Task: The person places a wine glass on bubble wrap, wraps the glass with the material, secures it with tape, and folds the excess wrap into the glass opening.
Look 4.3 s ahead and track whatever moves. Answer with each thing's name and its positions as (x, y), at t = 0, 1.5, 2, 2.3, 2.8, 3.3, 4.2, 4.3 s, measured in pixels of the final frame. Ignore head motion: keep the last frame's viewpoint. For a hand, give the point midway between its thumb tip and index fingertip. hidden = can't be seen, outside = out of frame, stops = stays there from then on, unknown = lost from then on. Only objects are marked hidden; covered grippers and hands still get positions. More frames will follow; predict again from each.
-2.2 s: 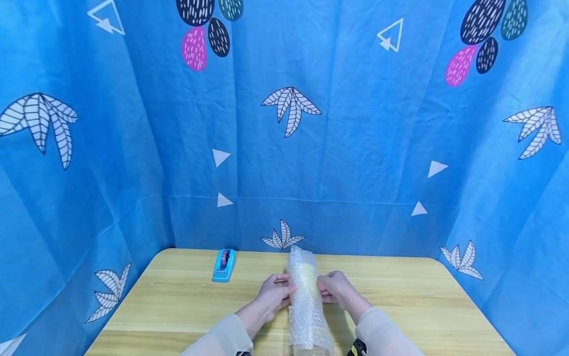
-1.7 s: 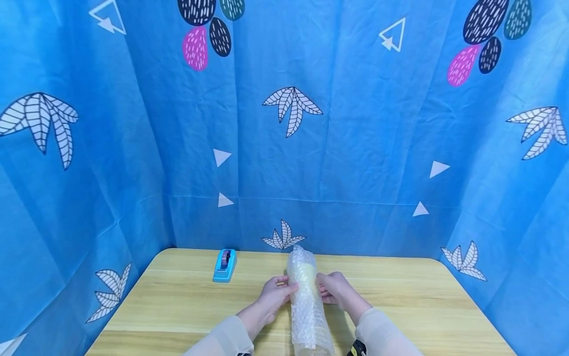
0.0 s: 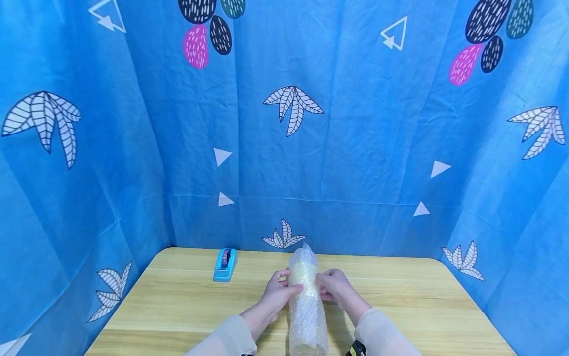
left hand: (293, 280) (297, 279) (297, 279) (297, 280) (287, 286) (262, 271) (218, 258) (217, 259)
right hand: (316, 280) (311, 280) (310, 279) (311, 281) (307, 285) stops

